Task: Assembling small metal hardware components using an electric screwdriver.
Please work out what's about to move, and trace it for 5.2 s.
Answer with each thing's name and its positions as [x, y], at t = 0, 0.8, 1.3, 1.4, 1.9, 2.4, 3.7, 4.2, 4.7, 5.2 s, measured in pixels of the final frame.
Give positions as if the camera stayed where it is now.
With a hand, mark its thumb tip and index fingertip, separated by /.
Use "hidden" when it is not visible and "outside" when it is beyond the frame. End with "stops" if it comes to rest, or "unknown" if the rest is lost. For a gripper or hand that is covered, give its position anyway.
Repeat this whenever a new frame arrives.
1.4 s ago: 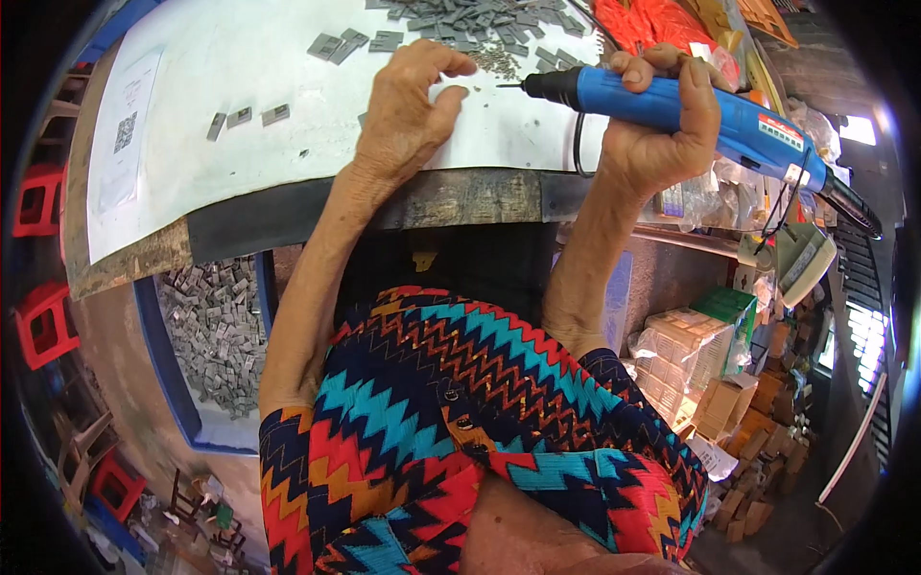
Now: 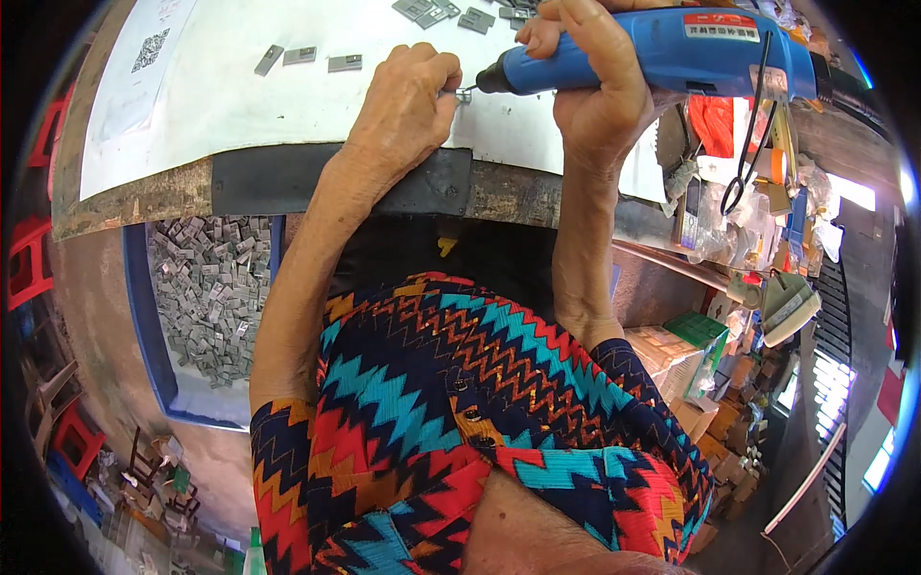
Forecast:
blue electric screwdriver: [662, 55] [645, 45] [645, 43] [644, 43] [640, 40] [643, 45] [614, 133] [577, 126] [558, 121] [542, 125]
small gray rectangular plate: [462, 96] [462, 96] [464, 97] [461, 97] [466, 97] [462, 98] [366, 76] stops
left hand: [450, 97]/[448, 84] [451, 96]/[447, 85] [448, 93]/[450, 86] [447, 94]/[447, 89] [450, 93]/[452, 84] [452, 97]/[451, 88] [434, 57]/[460, 46] [409, 63]/[423, 54] [404, 71]/[429, 60] [384, 79]/[408, 70]
right hand: outside [536, 3]/outside outside outside [516, 12]/[539, 4] [520, 40]/outside [538, 138]/[540, 127] [498, 135]/[499, 129] [484, 128]/[487, 140] [465, 138]/[474, 146]

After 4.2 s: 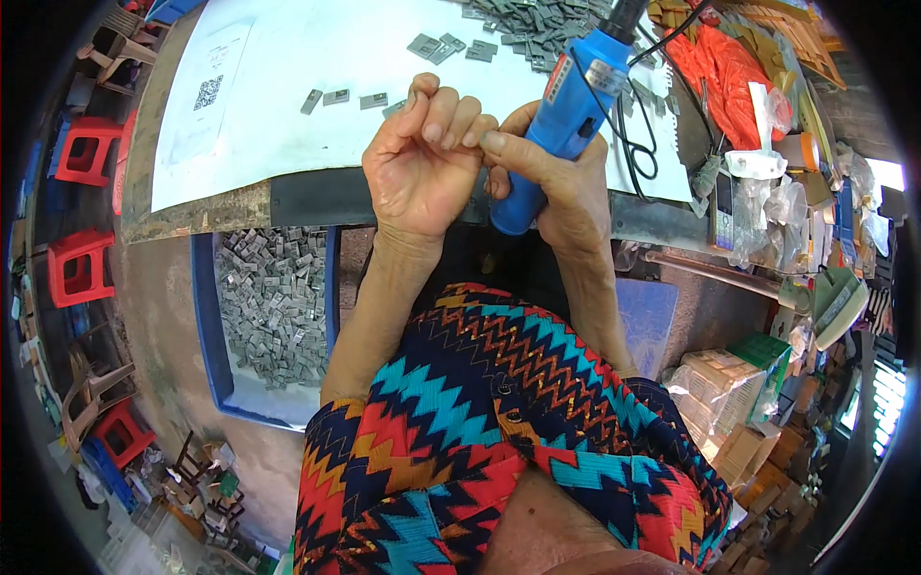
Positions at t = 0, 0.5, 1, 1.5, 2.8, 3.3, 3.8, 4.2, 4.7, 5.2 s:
blue electric screwdriver: [564, 126] [547, 125] [532, 130] [528, 133] [561, 152] [562, 159] [559, 161] [556, 164] [553, 168] [549, 177]
left hand: [411, 94]/[421, 86] [410, 101]/[427, 90] [394, 109]/[411, 101] [391, 117]/[408, 105] [422, 125]/[409, 77] [419, 133]/[403, 65] [424, 138]/[408, 73] [417, 152]/[399, 84] [431, 167]/[398, 60] [472, 189]/[390, 62]
right hand: [493, 143]/[499, 140] [480, 139]/[492, 152] [466, 150]/[480, 158] [458, 155]/[476, 162] [492, 177]/[504, 173] [497, 180]/[511, 181] [498, 185]/[510, 180] unknown

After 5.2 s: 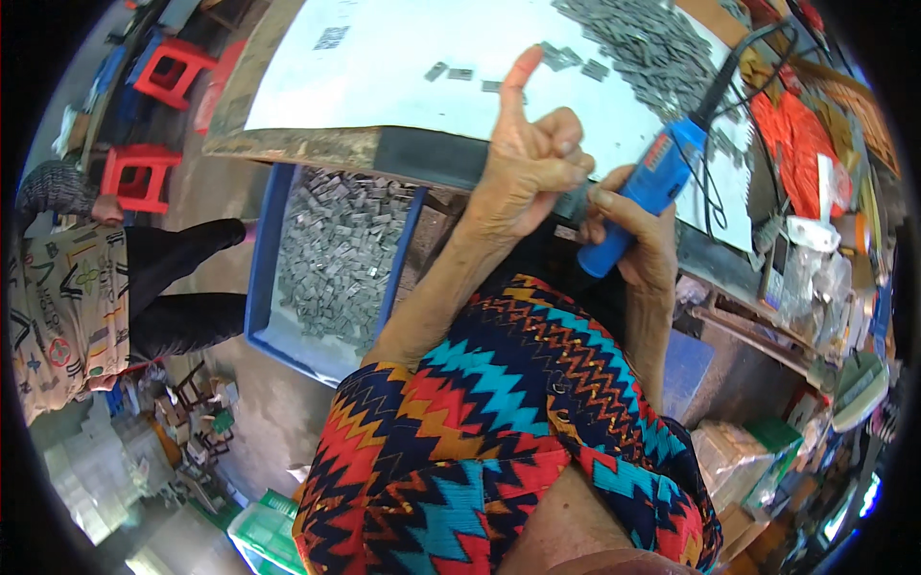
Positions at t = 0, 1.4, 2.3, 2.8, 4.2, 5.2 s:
blue electric screwdriver: [646, 191] [723, 220] [721, 212] [709, 214] [723, 222] [799, 235]
small gray rectangular plate: [550, 55] [550, 55] [550, 55] [550, 55] [558, 101] [568, 116]
left hand: [585, 179]/[532, 55] [543, 155]/[592, 136] [513, 102]/[526, 91] [516, 53]/[536, 38] [546, 109]/[557, 95] [562, 125]/[568, 116]
right hand: [603, 196]/[605, 196] [697, 225]/[689, 204] [695, 217]/[686, 201] [671, 222]/[668, 209] [699, 229]/[692, 205] [795, 228]/[795, 197]

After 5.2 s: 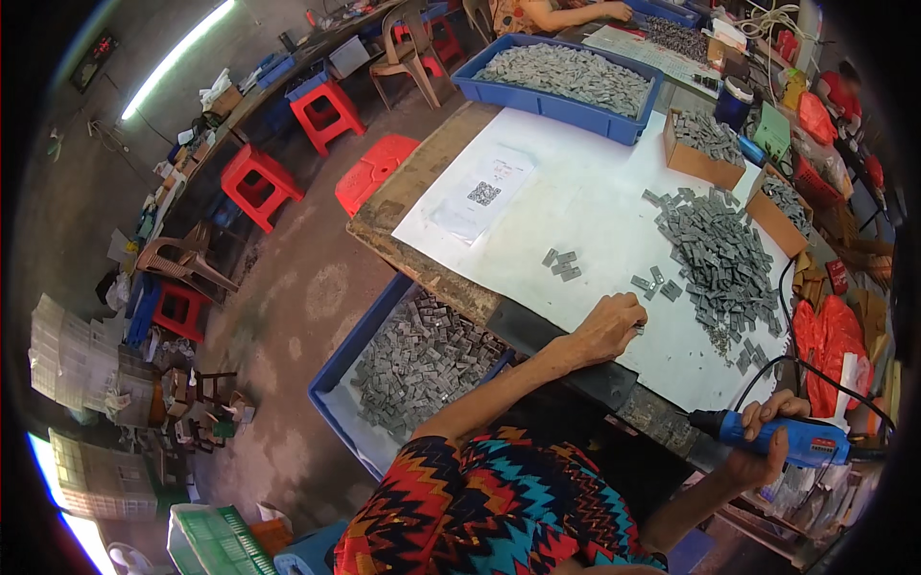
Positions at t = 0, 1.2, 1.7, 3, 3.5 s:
blue electric screwdriver: [783, 437] [795, 415] [790, 398] [767, 433] [765, 435]
left hand: [633, 331]/[640, 324] [627, 334]/[637, 326] [629, 332]/[639, 323] [668, 373]/[677, 383] [668, 376]/[674, 387]
right hand: [780, 432]/[788, 407] [788, 388]/[795, 377] [776, 368]/[783, 360] [778, 424]/[788, 392] [777, 425]/[786, 395]

